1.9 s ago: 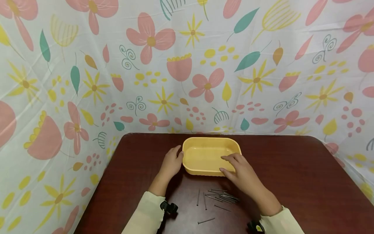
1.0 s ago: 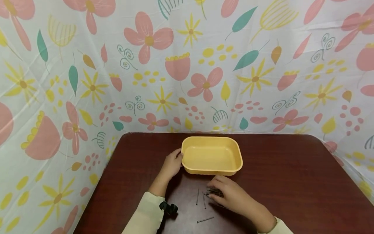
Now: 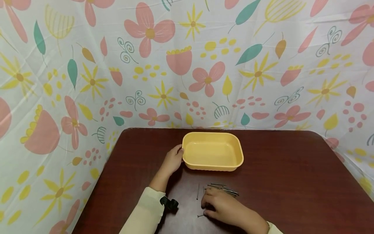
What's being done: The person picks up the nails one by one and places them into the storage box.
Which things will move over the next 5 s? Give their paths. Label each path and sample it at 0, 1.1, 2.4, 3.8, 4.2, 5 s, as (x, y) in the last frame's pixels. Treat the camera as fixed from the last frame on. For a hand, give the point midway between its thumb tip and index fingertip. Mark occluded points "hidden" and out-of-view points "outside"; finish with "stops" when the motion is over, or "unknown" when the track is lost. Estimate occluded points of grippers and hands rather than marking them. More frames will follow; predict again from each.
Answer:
dark metal nail: (202, 215) hidden hidden hidden (215, 158) (202, 150)
right hand: (209, 211) (211, 227) (212, 216) (211, 172) (217, 153) (206, 143)

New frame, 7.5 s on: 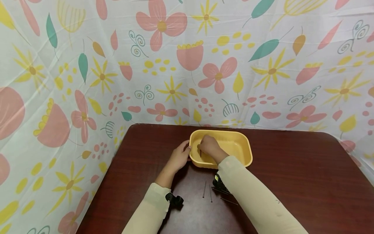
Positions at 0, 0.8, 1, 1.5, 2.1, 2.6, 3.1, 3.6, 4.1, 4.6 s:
dark metal nail: (205, 189) (205, 189) (205, 189) (205, 189) (205, 189) hidden hidden hidden hidden (199, 171)
right hand: (208, 148) (206, 142) (205, 146) (203, 169) (210, 190) (211, 194) (211, 195) (207, 193) (204, 187) (202, 168)

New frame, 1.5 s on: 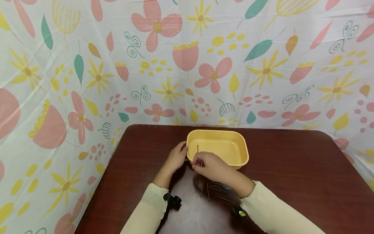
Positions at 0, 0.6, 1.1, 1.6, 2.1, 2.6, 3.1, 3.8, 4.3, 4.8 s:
dark metal nail: (202, 189) (202, 189) hidden hidden hidden hidden (196, 170) (202, 157) (205, 149) (203, 150)
right hand: (200, 168) (206, 189) (208, 193) (208, 194) (204, 192) (201, 186) (199, 167) (204, 146) (207, 142) (209, 145)

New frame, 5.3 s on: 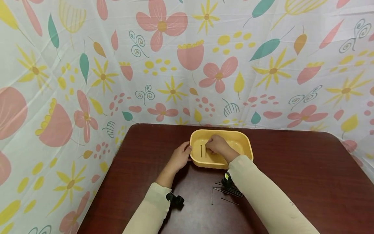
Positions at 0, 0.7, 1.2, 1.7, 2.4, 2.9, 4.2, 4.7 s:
right hand: (213, 148) (211, 147) (210, 146) (211, 143) (210, 141) (210, 163) (217, 196) (213, 195)

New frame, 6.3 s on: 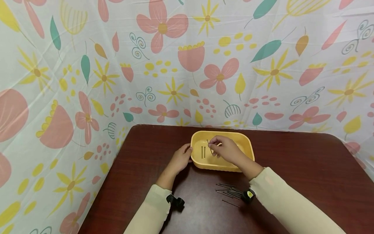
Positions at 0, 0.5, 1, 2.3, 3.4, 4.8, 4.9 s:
right hand: (214, 146) (217, 148) (217, 153) (216, 153) (219, 147) (225, 192) (226, 196)

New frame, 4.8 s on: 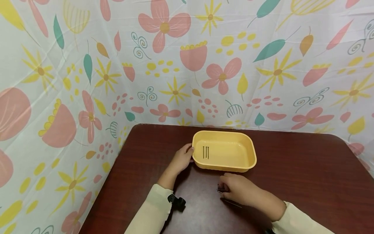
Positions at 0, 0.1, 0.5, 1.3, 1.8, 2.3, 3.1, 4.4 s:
dark metal nail: (231, 203) (230, 203) (226, 201) (226, 199) (224, 184) (221, 163) (214, 151) (212, 153)
right hand: (227, 193) (228, 197) (234, 202) (234, 200) (228, 184) (225, 161) (220, 148) (219, 152)

